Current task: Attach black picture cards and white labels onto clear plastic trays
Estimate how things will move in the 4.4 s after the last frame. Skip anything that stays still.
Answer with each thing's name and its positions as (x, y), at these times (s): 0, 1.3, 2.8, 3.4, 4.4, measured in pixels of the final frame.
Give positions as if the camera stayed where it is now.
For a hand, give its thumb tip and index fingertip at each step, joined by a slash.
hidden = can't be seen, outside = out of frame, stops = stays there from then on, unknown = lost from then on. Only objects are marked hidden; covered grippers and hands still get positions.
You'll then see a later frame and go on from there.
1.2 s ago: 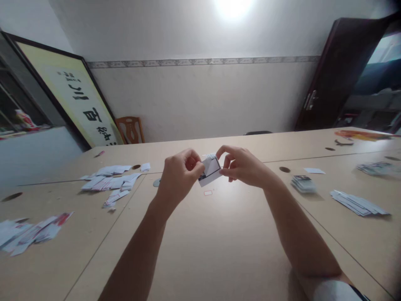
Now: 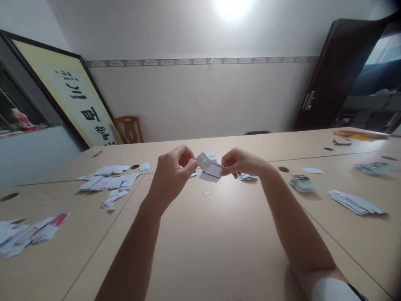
black picture card sticker: (214, 171) (233, 159) (217, 141) (207, 148) (205, 144)
white backing paper: (204, 162) (194, 155) hidden hidden hidden
clear plastic tray: (211, 156) (211, 156) (211, 156) (211, 156) (192, 156)
left hand: (192, 163)/(192, 166) (194, 155)/(188, 158) (205, 163)/(205, 160) (180, 150)/(181, 151) (194, 150)/(189, 143)
right hand: (222, 176)/(229, 175) (239, 165)/(242, 165) (218, 141)/(218, 145) (210, 170)/(212, 148) (200, 166)/(204, 138)

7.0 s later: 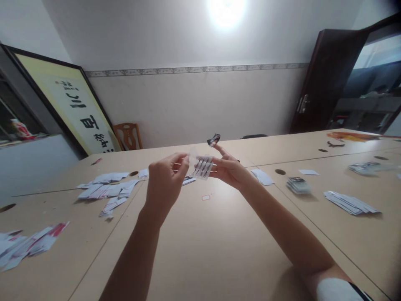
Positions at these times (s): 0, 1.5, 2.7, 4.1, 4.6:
black picture card sticker: (214, 140) (213, 144) (229, 126) (228, 126) (221, 128)
clear plastic tray: (202, 167) (206, 166) (222, 160) (221, 161) (212, 170)
left hand: (189, 159)/(192, 159) (203, 172)/(208, 166) (198, 175)/(188, 149) (195, 160)/(193, 148) (210, 167)/(206, 153)
right hand: (213, 158)/(209, 143) (211, 161)/(207, 146) (234, 147)/(225, 131) (231, 149)/(222, 134) (222, 161)/(217, 136)

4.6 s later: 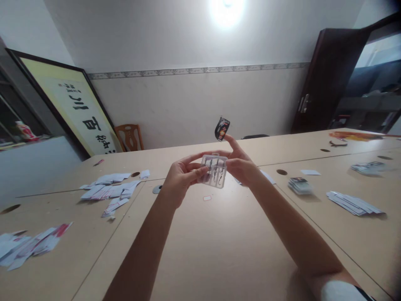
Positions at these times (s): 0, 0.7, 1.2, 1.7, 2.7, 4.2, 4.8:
black picture card sticker: (222, 129) (225, 167) (223, 165) (221, 162) (229, 153) (226, 167) (226, 168)
clear plastic tray: (214, 171) (212, 167) (211, 160) (212, 160) (216, 169) (225, 175) (225, 176)
left hand: (211, 168)/(208, 154) (214, 166)/(207, 155) (218, 167)/(209, 167) (218, 166)/(210, 170) (215, 164)/(208, 150) (216, 165)/(215, 158) (217, 164)/(215, 160)
right hand: (224, 162)/(219, 137) (220, 165)/(230, 172) (217, 165)/(225, 171) (215, 162)/(230, 167) (231, 149)/(235, 152) (226, 162)/(232, 168) (225, 162)/(231, 167)

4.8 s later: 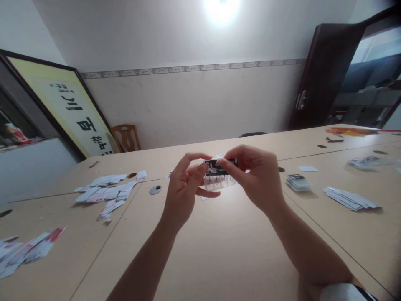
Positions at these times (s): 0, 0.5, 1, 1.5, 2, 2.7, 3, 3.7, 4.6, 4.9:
black picture card sticker: (221, 167) (220, 168) (219, 167) (219, 167) (219, 167) (217, 167) (217, 168) (209, 161) stops
clear plastic tray: (219, 176) (218, 176) (218, 176) (217, 176) (217, 176) (216, 171) (216, 172) (210, 171) stops
left hand: (210, 164)/(209, 160) (210, 163)/(207, 162) (204, 160)/(206, 158) (207, 164)/(205, 163) (208, 163)/(205, 165) (209, 165)/(206, 166) (211, 166)/(209, 166) (199, 157)/(195, 159) stops
right hand: (219, 161)/(226, 166) (219, 162)/(224, 168) (220, 163)/(224, 168) (219, 162)/(223, 167) (219, 162)/(224, 168) (222, 153)/(226, 170) (221, 153)/(229, 170) (219, 157)/(225, 165) (221, 157)/(227, 165) (223, 157)/(227, 165)

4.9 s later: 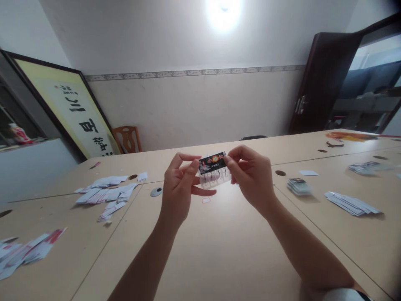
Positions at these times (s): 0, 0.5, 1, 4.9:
clear plastic tray: (214, 172) (216, 173) (210, 166) (208, 191)
left hand: (203, 159)/(197, 162) (205, 161)/(201, 163) (209, 164)/(198, 153) (111, 153)/(104, 148)
right hand: (227, 160)/(231, 167) (228, 159)/(234, 168) (223, 159)/(226, 166) (214, 190)/(206, 182)

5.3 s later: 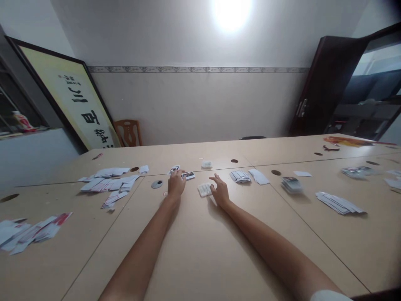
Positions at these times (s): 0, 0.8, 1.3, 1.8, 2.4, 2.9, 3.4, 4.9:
black picture card with white backing: (188, 176) (190, 175) (202, 183) (204, 183) (204, 187) (203, 189) (203, 189) (201, 185)
left hand: (185, 176)/(186, 171) (187, 177)/(189, 176) (198, 187)/(199, 188) (202, 190)/(206, 184) (203, 186)/(205, 184) (202, 186)/(203, 187) (202, 186)/(203, 189) (197, 185)/(198, 185)
right hand: (213, 185)/(209, 178) (213, 181)/(210, 180) (207, 186)/(206, 187) stops

